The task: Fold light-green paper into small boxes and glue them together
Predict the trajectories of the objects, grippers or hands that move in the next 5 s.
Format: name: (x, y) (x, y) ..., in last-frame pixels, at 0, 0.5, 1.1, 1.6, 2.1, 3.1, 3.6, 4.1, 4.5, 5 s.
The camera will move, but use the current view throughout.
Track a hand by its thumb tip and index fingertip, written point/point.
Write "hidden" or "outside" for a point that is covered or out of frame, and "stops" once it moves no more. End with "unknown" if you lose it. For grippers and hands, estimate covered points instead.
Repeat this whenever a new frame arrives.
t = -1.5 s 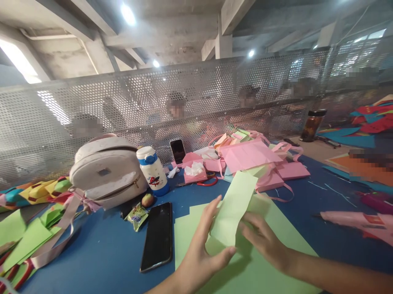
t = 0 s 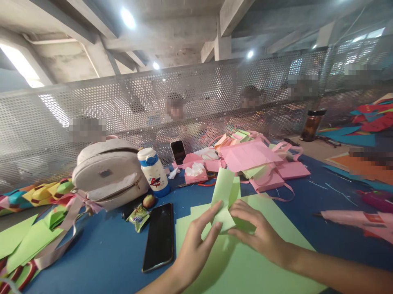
folded light-green paper box: (225, 201) (229, 207) (229, 209) (232, 226) (236, 232) (224, 216) (222, 217) (224, 218) (228, 222) (222, 220)
left hand: (220, 223)/(221, 204) (217, 221)/(212, 195) (218, 221)/(228, 206) (221, 230)/(241, 217) (224, 234)/(242, 222) (222, 232)/(220, 216) (220, 233)/(219, 216) (220, 234)/(219, 218) (225, 244)/(225, 221) (214, 224)/(211, 204)
right hand: (226, 228)/(226, 225) (229, 224)/(225, 225) (230, 225)/(227, 216) (227, 218)/(230, 217) (232, 229)/(239, 231) (231, 212)/(225, 214) (229, 216)/(224, 215) (238, 223)/(226, 215) (233, 221)/(230, 223) (234, 204)/(233, 206)

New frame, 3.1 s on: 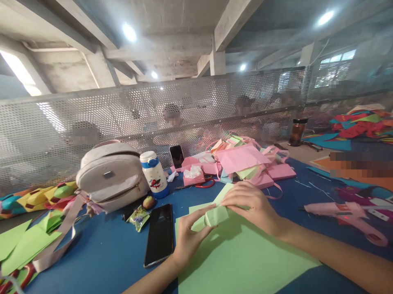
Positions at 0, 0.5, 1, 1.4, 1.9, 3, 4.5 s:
folded light-green paper box: (220, 209) (219, 210) (220, 211) (223, 214) (218, 213) (217, 230) (224, 230)
left hand: (218, 223)/(216, 210) (217, 225)/(216, 211) (216, 225)/(216, 212) (221, 234)/(221, 214) (211, 217)/(209, 199) (224, 240)/(228, 231) (218, 230)/(225, 220)
right hand: (226, 204)/(221, 207) (224, 208)/(220, 207) (232, 215)/(222, 208) (228, 212)/(225, 215) (229, 199)/(228, 202) (234, 226)/(233, 223) (233, 220)/(223, 216)

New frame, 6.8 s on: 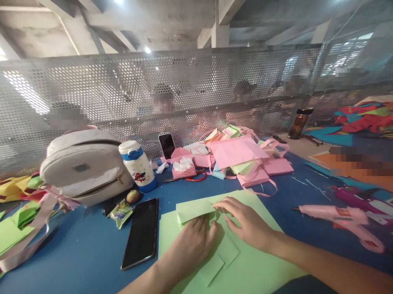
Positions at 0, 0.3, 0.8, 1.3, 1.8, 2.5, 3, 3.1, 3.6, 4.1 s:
folded light-green paper box: (209, 233) (212, 233) (209, 232) (204, 216) (203, 209) (206, 211) (234, 234) (245, 246) (242, 222) (232, 210)
left hand: (209, 236)/(214, 224) (208, 239)/(217, 230) (212, 226)/(212, 219) (217, 229)/(215, 217) (191, 228)/(207, 223) (196, 224)/(203, 228) (221, 235)/(224, 246) (236, 242)/(236, 254) (243, 231)/(243, 237) (236, 255)/(224, 200)
right hand: (229, 218)/(213, 209) (230, 217)/(214, 210) (227, 220)/(214, 205) (227, 211)/(224, 207) (231, 214)/(224, 207) unknown

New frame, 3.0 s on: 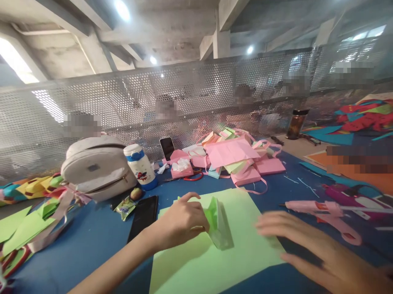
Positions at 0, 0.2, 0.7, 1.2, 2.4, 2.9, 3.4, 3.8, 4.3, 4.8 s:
folded light-green paper box: (217, 223) (223, 231) (222, 212) (213, 202) (192, 206) (196, 206) (192, 205) (192, 203) (193, 202) (192, 207)
pink hot glue gun: (323, 212) (323, 212) (323, 212) (323, 212) (323, 212) (286, 212) (246, 213) (224, 205) (227, 204) (221, 206)
left hand: (205, 224)/(207, 233) (215, 228)/(215, 238) (220, 217)/(221, 223) (214, 238)/(205, 192) (186, 221)/(187, 203) (183, 221)/(187, 206) stops

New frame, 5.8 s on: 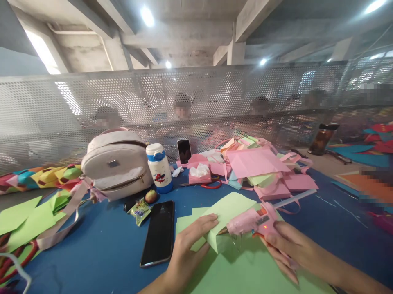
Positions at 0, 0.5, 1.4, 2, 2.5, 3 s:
pink hot glue gun: (257, 222) (262, 223) (272, 220) (278, 222) stops
right hand: (262, 232)/(275, 250) (266, 232)/(278, 249) (276, 230)/(290, 251) (281, 231)/(298, 251) (282, 229)/(300, 252) (283, 229)/(291, 246)

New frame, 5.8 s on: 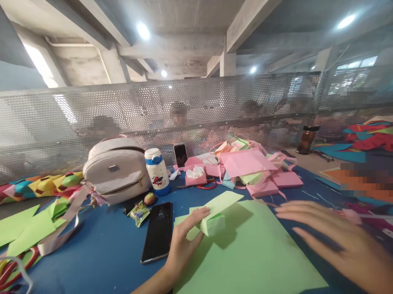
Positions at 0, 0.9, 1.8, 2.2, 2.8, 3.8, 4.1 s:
folded light-green paper box: (216, 214) (207, 216) (206, 219) (205, 220) (205, 220) (210, 220) (211, 220)
left hand: (202, 228)/(210, 215) (200, 218)/(203, 204) (201, 219)/(205, 207) (201, 218)/(205, 207) (202, 217)/(205, 208) (205, 215)/(209, 207) (206, 216)/(209, 207)
right hand: (284, 233)/(268, 218) (228, 213)/(215, 208) (226, 220)/(214, 218) (224, 223)/(213, 221) (223, 225)/(216, 227) (226, 230)/(221, 234) (225, 231)/(221, 235)

